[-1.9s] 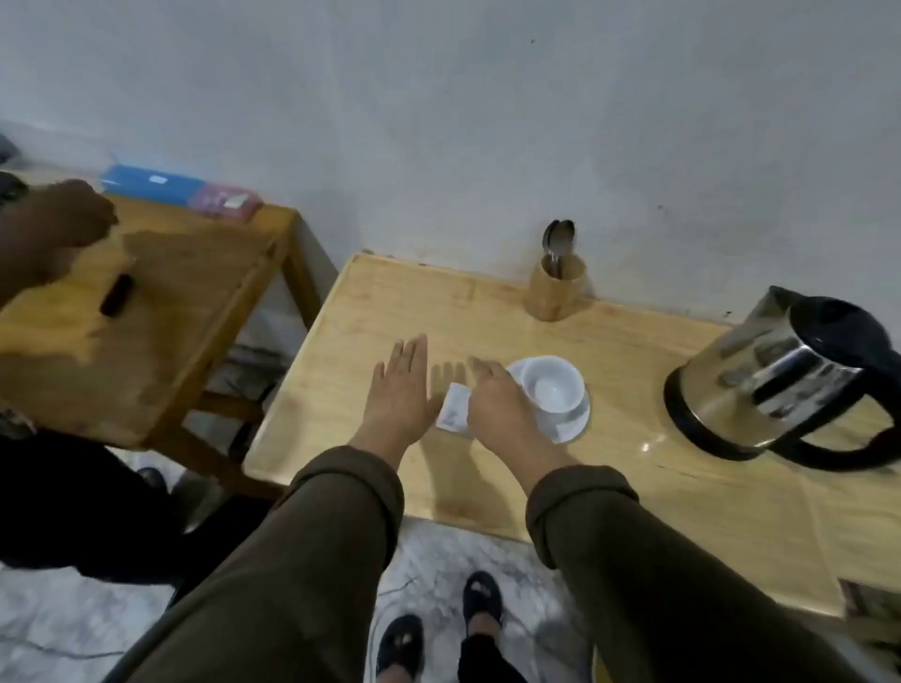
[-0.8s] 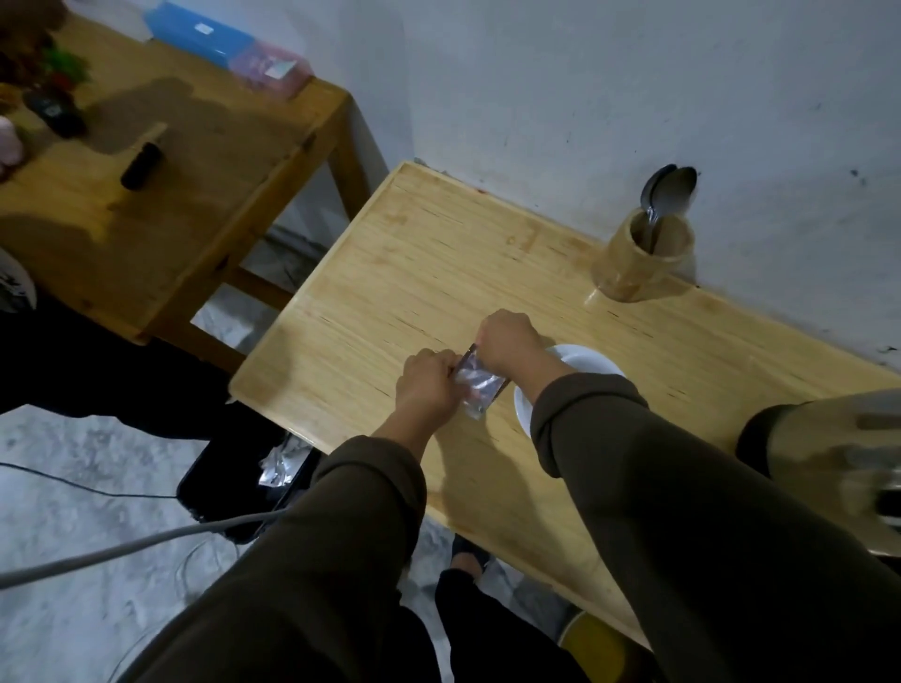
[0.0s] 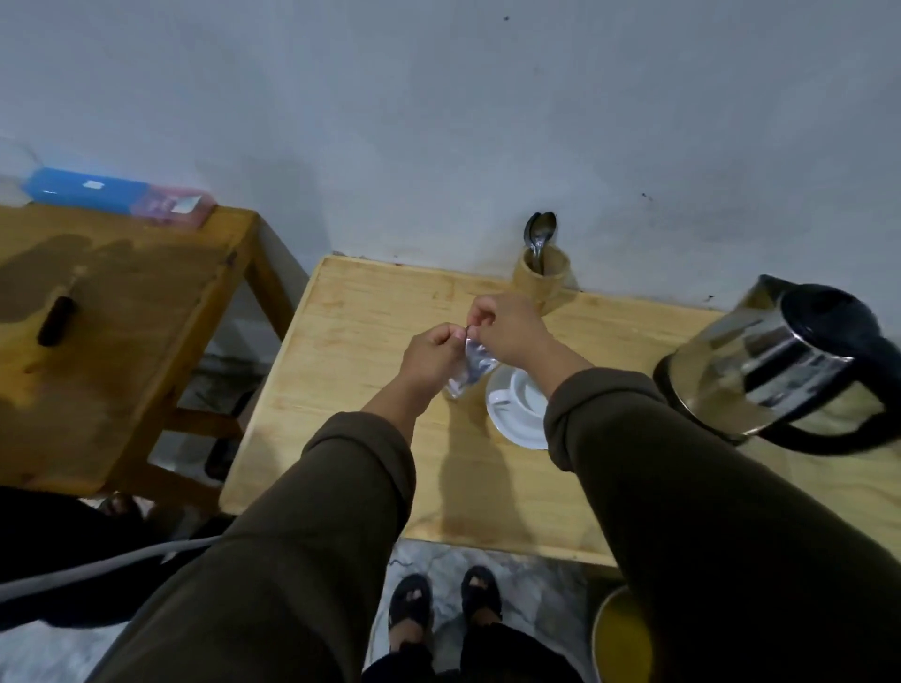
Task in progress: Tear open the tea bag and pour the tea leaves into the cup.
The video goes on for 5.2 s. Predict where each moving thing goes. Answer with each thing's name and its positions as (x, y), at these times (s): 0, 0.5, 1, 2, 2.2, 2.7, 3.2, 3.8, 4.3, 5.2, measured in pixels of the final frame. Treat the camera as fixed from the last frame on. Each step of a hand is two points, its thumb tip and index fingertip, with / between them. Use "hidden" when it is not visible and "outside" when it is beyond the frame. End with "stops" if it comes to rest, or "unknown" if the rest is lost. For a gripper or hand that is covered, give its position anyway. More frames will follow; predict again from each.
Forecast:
small silver tea sachet: (472, 366) (475, 361) (484, 353) (529, 372) (538, 376) (543, 399) (559, 383) (564, 373) (551, 376) (551, 376)
left hand: (462, 335)/(471, 349) (470, 334)/(477, 340) (470, 328)/(489, 334) (510, 343)/(522, 355) (514, 346)/(524, 364) (523, 388)/(516, 387) (539, 354)/(535, 372) (529, 366)/(529, 364) (520, 375)/(520, 377) (529, 378)/(525, 381)
right hand: (475, 329)/(469, 332) (494, 329)/(484, 332) (497, 333)/(492, 333) (566, 375)/(562, 370) (565, 382)/(560, 373) (571, 412)/(569, 400) (579, 384)/(574, 385) (578, 380)/(594, 387) (574, 374)/(572, 385) (565, 369)/(560, 375)

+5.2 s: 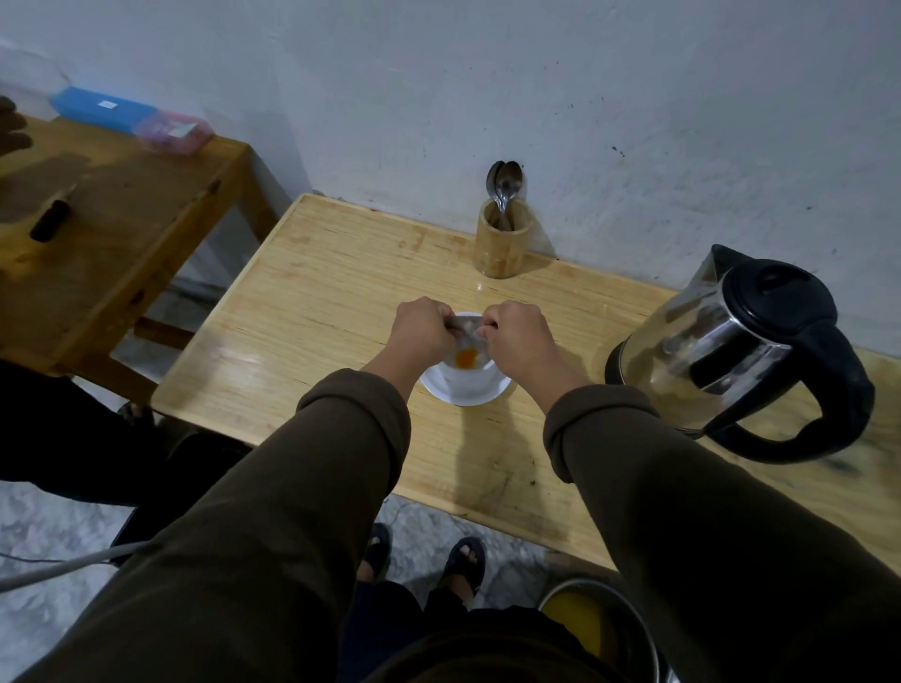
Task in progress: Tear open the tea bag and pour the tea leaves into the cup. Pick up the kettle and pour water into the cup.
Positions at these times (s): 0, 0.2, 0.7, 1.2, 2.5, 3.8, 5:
small silver tea sachet: (469, 328) (467, 327) (471, 325) (465, 325) (415, 328) (378, 355) (373, 357)
left hand: (451, 329)/(451, 332) (451, 323)/(451, 328) (469, 328)/(452, 327) (438, 321)/(446, 322) (389, 331)/(390, 328) (354, 363)/(364, 352) (469, 407)/(436, 378)
right hand: (487, 324)/(485, 331) (484, 330)/(483, 337) (481, 328)/(485, 334) (480, 328)/(487, 331) (408, 360)/(420, 355) (377, 365)/(378, 353) (791, 390)/(859, 351)

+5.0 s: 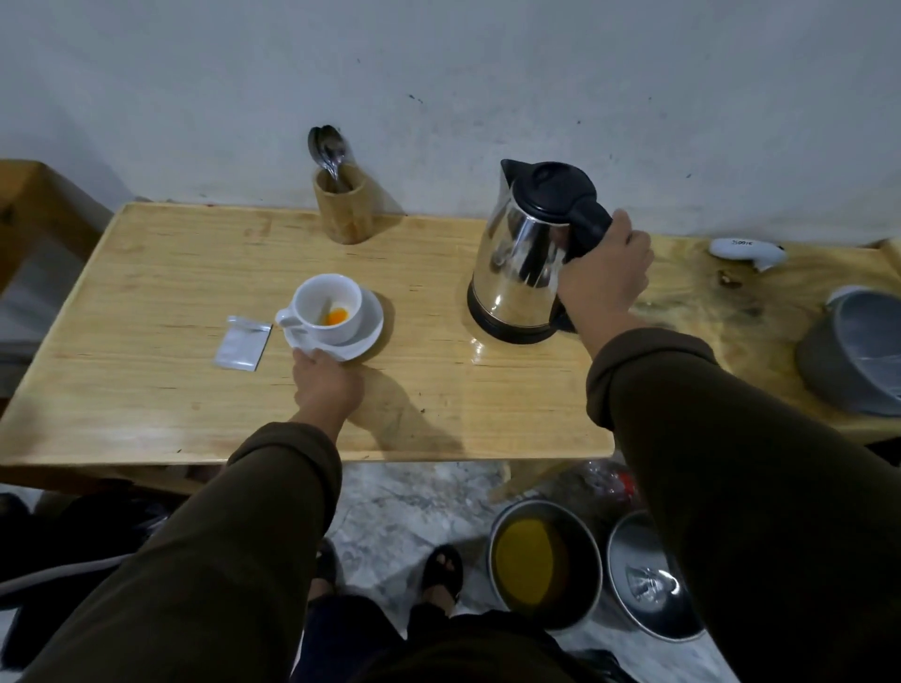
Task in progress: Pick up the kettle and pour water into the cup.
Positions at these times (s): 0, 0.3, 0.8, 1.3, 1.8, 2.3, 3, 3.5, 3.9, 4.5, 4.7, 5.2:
steel electric kettle with black handle: (531, 256) (532, 255) (486, 254) (440, 270) (420, 262) (409, 261) (409, 260) (407, 253) (405, 253) (402, 252) stops
left hand: (347, 362)/(312, 346) (345, 354)/(311, 346) (355, 339)/(286, 308) (337, 327)/(298, 303) stops
right hand: (580, 259)/(615, 216) (592, 263)/(607, 249) (541, 210)/(541, 180) (453, 184)/(443, 163) (417, 188)/(392, 160) (394, 189)/(376, 164) (392, 183)/(375, 159) (384, 174)/(374, 154) (382, 175)/(372, 157) (376, 172)/(366, 156) (373, 173)/(363, 156) (367, 174)/(356, 155)

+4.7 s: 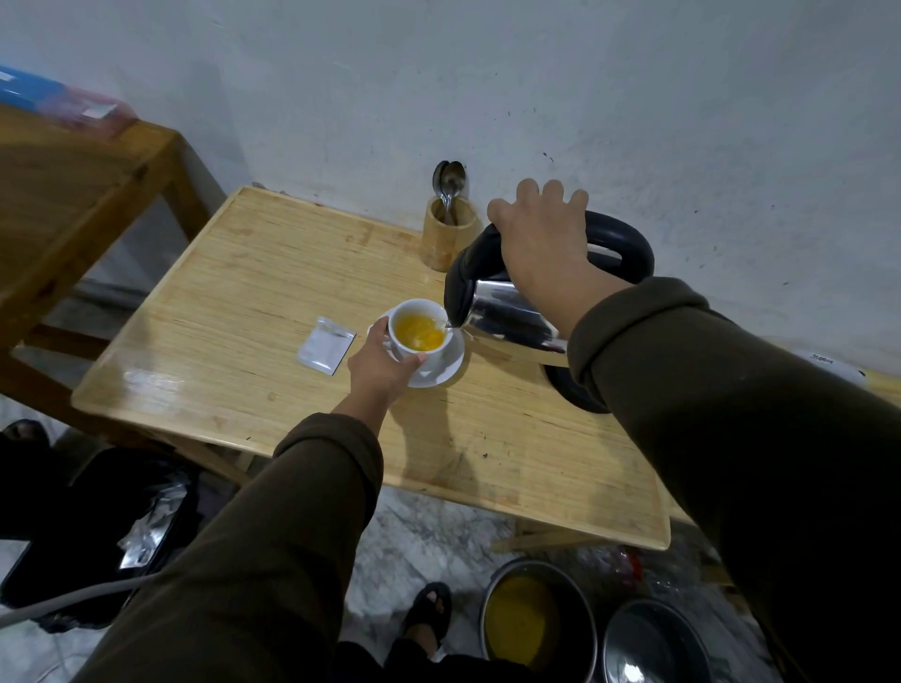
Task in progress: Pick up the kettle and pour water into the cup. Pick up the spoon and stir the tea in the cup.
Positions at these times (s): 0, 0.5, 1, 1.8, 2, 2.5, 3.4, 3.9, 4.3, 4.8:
steel electric kettle with black handle: (517, 303) (515, 300) (528, 307) (620, 323) (634, 326) (637, 331) (632, 325) stops
left hand: (426, 353)/(392, 320) (426, 353)/(392, 321) (428, 353)/(389, 320) (426, 379)/(404, 368) (428, 379)/(412, 376) (421, 389)/(412, 378) (398, 376)/(378, 358) (377, 346)/(368, 318) (377, 331)/(377, 326) (380, 327)/(380, 328)
right hand: (520, 228)/(511, 208) (514, 227)/(506, 206) (545, 232)/(532, 204) (712, 317)/(724, 295) (722, 338)/(736, 316) (715, 365)/(731, 344) (646, 391)/(682, 406) (506, 296)/(498, 308) (470, 225)/(464, 234) (457, 211)/(470, 213)

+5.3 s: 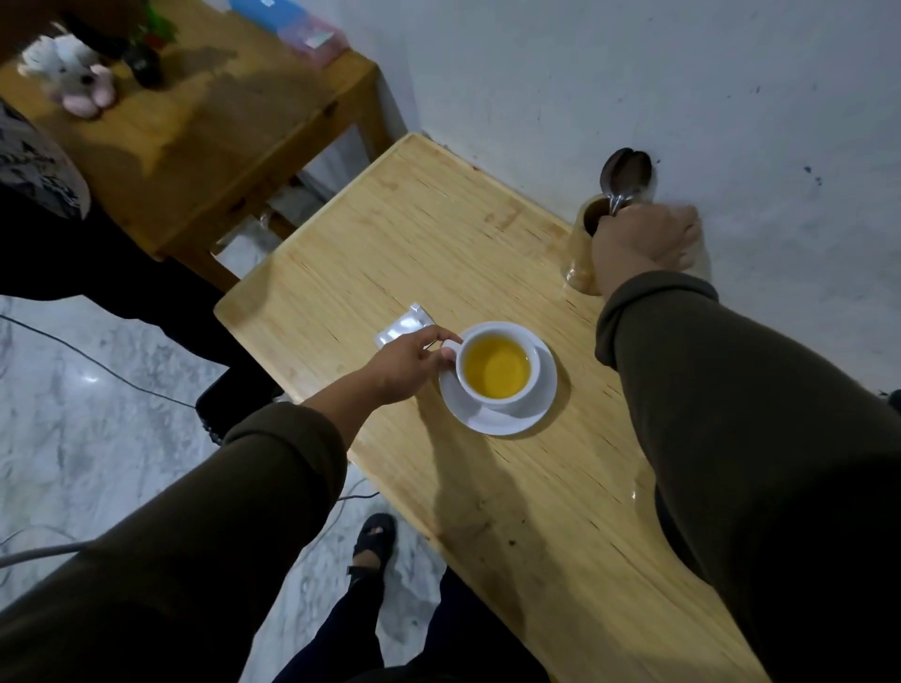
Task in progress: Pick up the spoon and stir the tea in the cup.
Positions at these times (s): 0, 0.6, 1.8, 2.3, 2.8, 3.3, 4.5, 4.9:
metal spoon: (624, 192) (648, 152) (493, 389) (496, 367) (484, 361) (498, 356) (481, 369) (482, 360)
right hand: (626, 216)/(648, 219) (643, 170)/(641, 169) (499, 374)/(485, 384) (521, 360)/(523, 356) (498, 347)/(501, 352) (510, 346)/(512, 349) (497, 354)/(499, 363) (496, 356)/(494, 357)

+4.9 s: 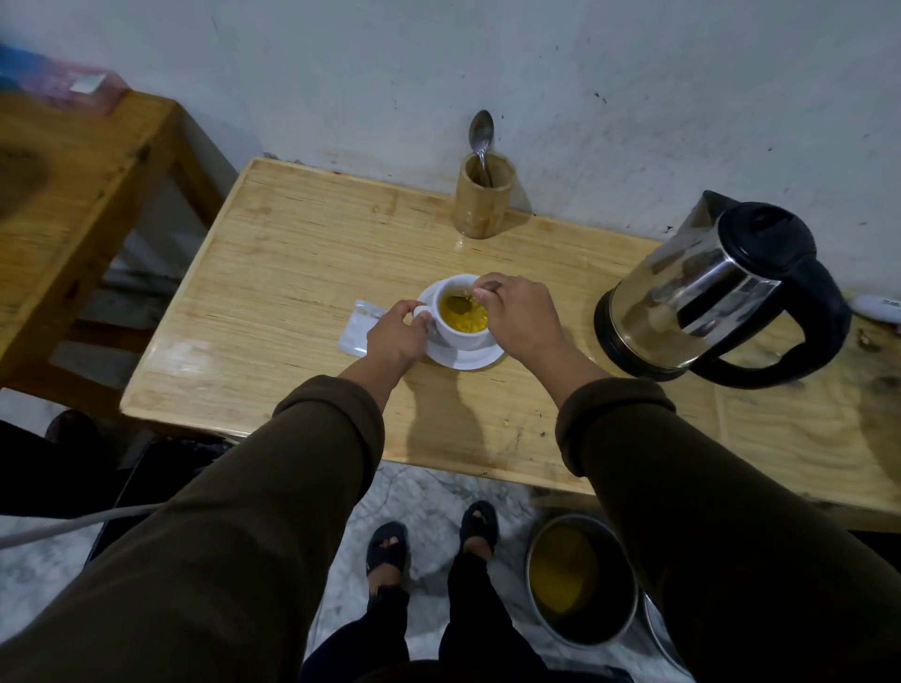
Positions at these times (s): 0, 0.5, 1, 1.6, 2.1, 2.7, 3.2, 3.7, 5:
metal spoon: (474, 294) (479, 290) (483, 292) (479, 296) (470, 294) (469, 293) (481, 290) (479, 297) (486, 321)
left hand: (423, 307)/(424, 306) (423, 307)/(424, 307) (424, 307)/(423, 306) (424, 306)/(424, 307) (425, 307)/(425, 306) (426, 308)/(425, 306) (425, 307)/(424, 306) (426, 307)/(424, 305) (427, 326)/(399, 307)
right hand: (481, 287)/(473, 294) (482, 277)/(476, 285) (488, 273)/(484, 283) (481, 279)/(483, 292) (476, 282)/(470, 293) (475, 280)/(468, 287) (489, 272)/(482, 281) (480, 279)/(483, 296) (487, 329)/(476, 320)

